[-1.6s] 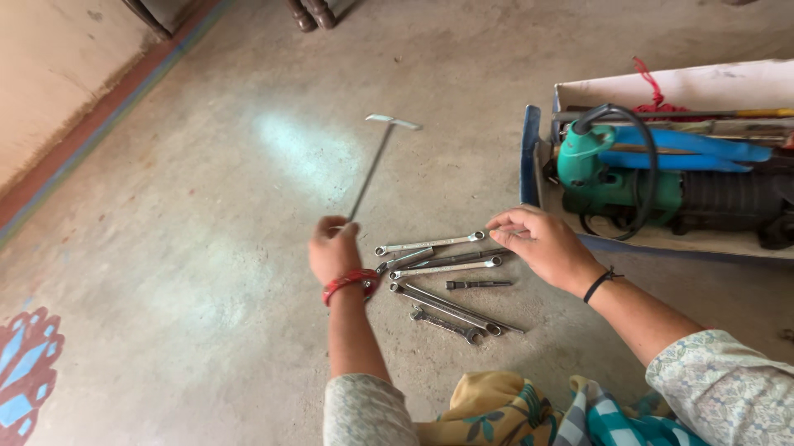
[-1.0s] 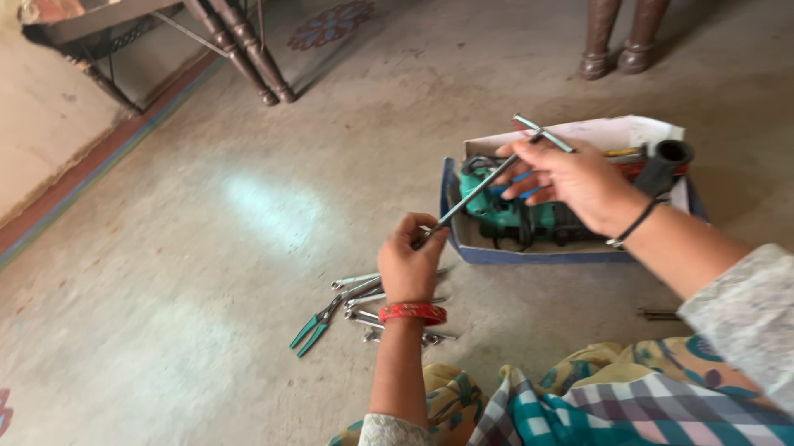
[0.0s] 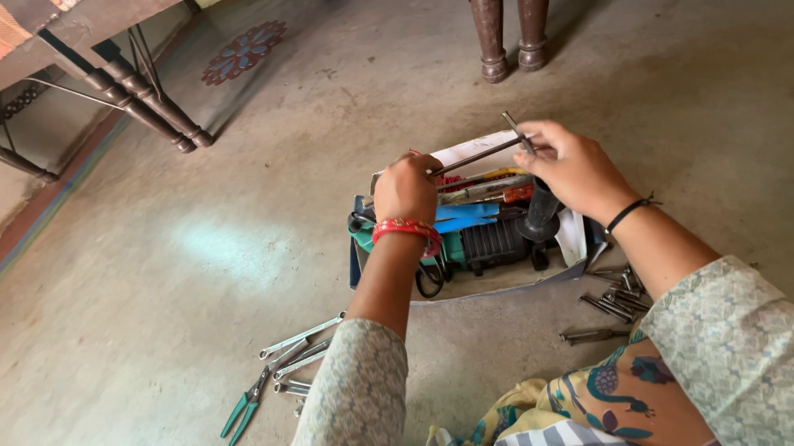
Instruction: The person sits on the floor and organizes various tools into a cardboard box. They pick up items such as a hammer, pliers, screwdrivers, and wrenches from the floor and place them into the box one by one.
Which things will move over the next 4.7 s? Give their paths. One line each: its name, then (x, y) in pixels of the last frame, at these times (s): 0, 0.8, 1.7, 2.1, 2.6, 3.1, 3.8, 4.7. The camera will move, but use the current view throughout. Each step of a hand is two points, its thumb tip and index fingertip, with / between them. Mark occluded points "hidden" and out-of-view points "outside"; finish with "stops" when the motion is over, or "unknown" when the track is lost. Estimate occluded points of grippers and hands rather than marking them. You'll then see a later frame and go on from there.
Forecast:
T-handle socket wrench: (476, 157) (482, 183) (463, 186) stops
long silver ring spanner: (303, 336) (303, 336) (303, 336) (303, 336) (303, 336) (303, 336) (297, 322) (234, 271)
left hand: (433, 174)/(439, 166) (438, 189)/(445, 187) (438, 171)/(440, 163) (287, 300)/(299, 292) (277, 343)/(282, 320) (327, 312)/(331, 304) (330, 314)/(330, 310) (293, 238)/(211, 203)
right hand: (519, 159)/(523, 132) (518, 183)/(524, 171) (460, 197)/(461, 179) (380, 302)/(373, 285) (367, 313)/(361, 297) (369, 313)/(362, 301) (374, 316)/(368, 305) (342, 287)/(341, 268)

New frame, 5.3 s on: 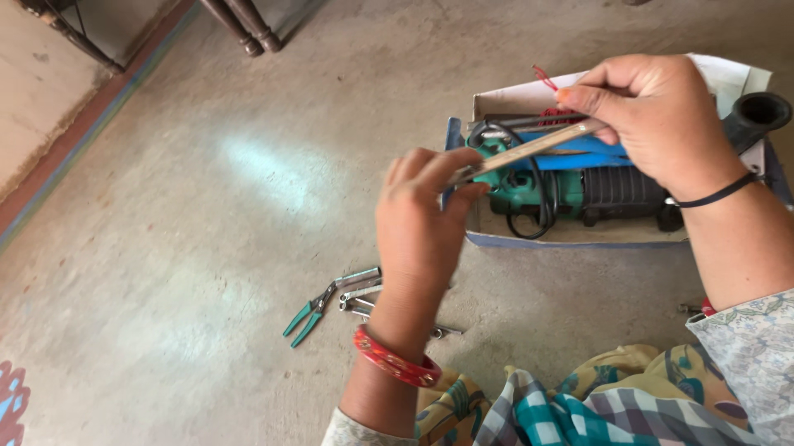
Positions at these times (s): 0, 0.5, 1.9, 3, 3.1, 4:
long silver ring spanner: (526, 150) (649, 84) (607, 120) hidden hidden hidden
green-handled snips: (314, 307) (314, 307) (314, 307) (314, 307) (314, 307) (315, 281)
left hand: (482, 188)/(474, 158) (561, 98)/(569, 94) (578, 105)/(570, 114) (345, 259)/(349, 248) (342, 265)/(344, 253) (324, 296)/(313, 290)
right hand: (566, 96)/(563, 102) (726, 41)/(736, 42) (653, 85)/(661, 80) (420, 256)/(419, 241) (421, 261)/(419, 247) (423, 259)/(425, 251)

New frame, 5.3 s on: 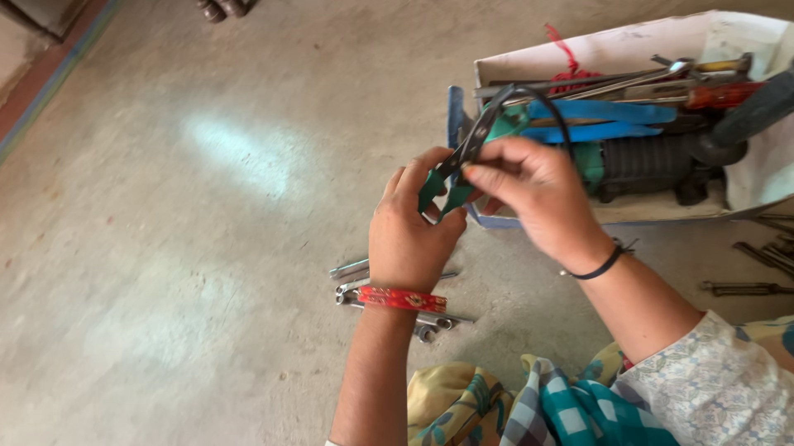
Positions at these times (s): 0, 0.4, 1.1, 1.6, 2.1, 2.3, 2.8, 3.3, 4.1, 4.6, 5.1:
green-handled snips: (455, 167) (583, 139) (703, 67) hidden hidden hidden hidden hidden (589, 87) stops
left hand: (461, 213)/(447, 152) (541, 155)/(551, 117) (649, 67)/(653, 45) (608, 95)/(611, 94) (612, 82)/(607, 84) (604, 88)/(601, 95) (606, 98)/(606, 94) (595, 91)/(598, 73) (365, 248)/(371, 232) (377, 261)/(380, 250) (367, 263)/(365, 258)
right hand: (476, 172)/(468, 166) (646, 89)/(636, 79) (721, 82)/(680, 90) (700, 85)/(668, 81) (687, 95)/(668, 95) (688, 94)/(667, 94) (682, 89)/(662, 87) (627, 87)/(600, 78) (432, 238)/(430, 205) (439, 250)/(437, 227) (439, 254)/(439, 238)

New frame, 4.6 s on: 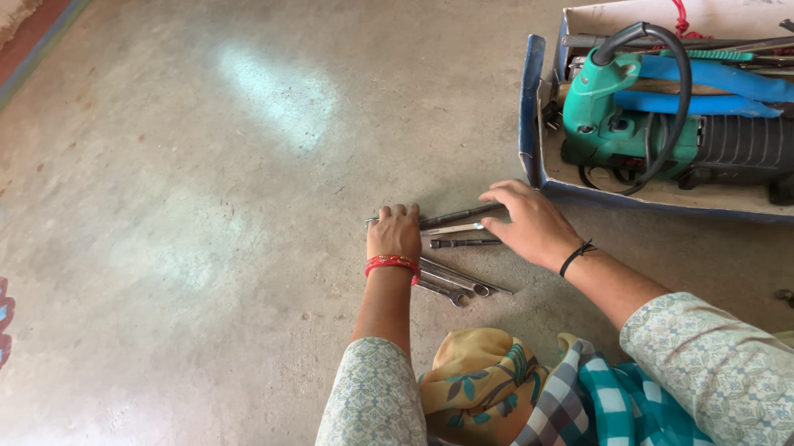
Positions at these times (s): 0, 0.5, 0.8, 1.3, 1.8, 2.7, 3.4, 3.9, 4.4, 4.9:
short steel tube socket: (376, 222) (400, 226) (411, 216) (434, 194) (543, 182) (750, 207) (735, 207) (717, 208) stops
left hand: (409, 225)/(412, 214) (397, 224)/(395, 219) (389, 221)/(389, 216) (424, 183)/(407, 164) (499, 182)/(487, 168) (698, 184)/(697, 184) (689, 188)/(679, 181) (724, 150)/(743, 148) (466, 217)/(483, 212) (412, 235)/(418, 225)
right hand: (485, 222)/(486, 197) (484, 227)/(485, 210) (482, 225)/(483, 209) (466, 217)/(464, 205) (542, 201)/(533, 175) (775, 198)/(737, 173) (745, 203)/(719, 170) (775, 100)/(765, 88) (581, 187)/(584, 140) (507, 240)/(495, 206)

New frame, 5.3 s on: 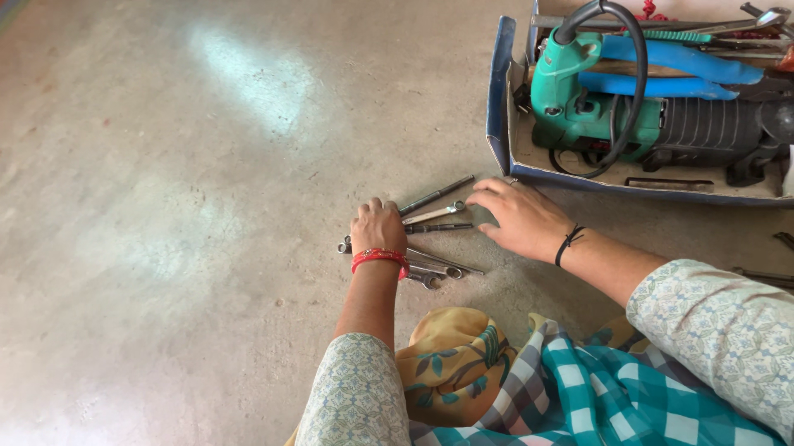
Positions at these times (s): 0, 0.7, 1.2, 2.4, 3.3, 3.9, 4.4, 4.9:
long dark chisel bit: (431, 198) (428, 205) (413, 177) (584, 134) (657, 125) (642, 126) (651, 125) (656, 122)
left hand: (390, 220)/(391, 214) (383, 224)/(388, 225) (379, 215)/(383, 205) (538, 197)/(536, 173) (641, 114)/(631, 120) (603, 121)/(591, 127) (617, 113)/(600, 109) (559, 144)/(568, 125)
right hand: (483, 228)/(472, 202) (478, 232)/(471, 205) (472, 228)/(465, 173) (719, 29)/(679, 28) (756, 170)/(738, 126) (711, 185)/(691, 129) (700, 181)/(684, 130) (660, 148)/(649, 141)

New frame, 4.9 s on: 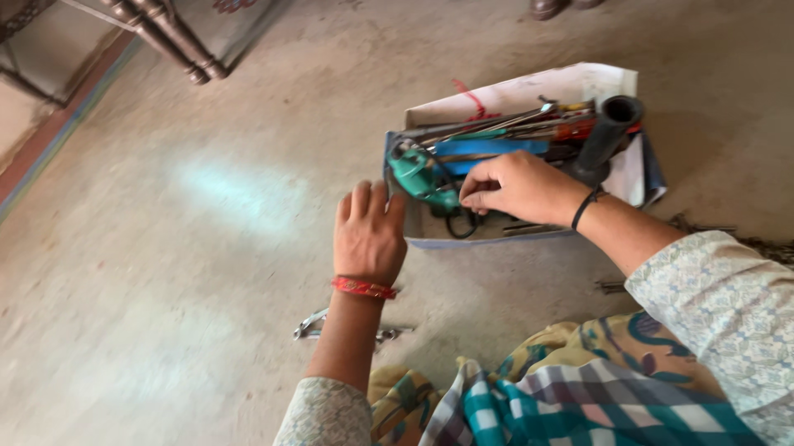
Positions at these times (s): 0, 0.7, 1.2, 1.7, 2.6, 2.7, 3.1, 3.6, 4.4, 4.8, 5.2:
silver ring spanner: (318, 316) (318, 316) (318, 316) (334, 274) (318, 257) (315, 255) (378, 219) (486, 176) (520, 136) (522, 150) (521, 152)
left hand: (395, 213)/(398, 200) (330, 292)/(337, 284) (339, 289)/(339, 286) (333, 287)/(335, 280) (332, 261)/(332, 256) (331, 257)/(331, 253) (375, 238)/(378, 222) (459, 193)/(465, 188) (510, 159)/(510, 163) (503, 161)/(502, 167) (498, 168)/(501, 166)
right hand: (470, 202)/(467, 198) (393, 278)/(383, 262) (406, 275)/(399, 259) (405, 278)/(399, 264) (382, 256)/(392, 254) (379, 250)/(391, 243) (437, 186)/(437, 182) (562, 111)/(561, 95) (562, 145)/(558, 117) (562, 145)/(558, 119) (541, 130)/(537, 110)

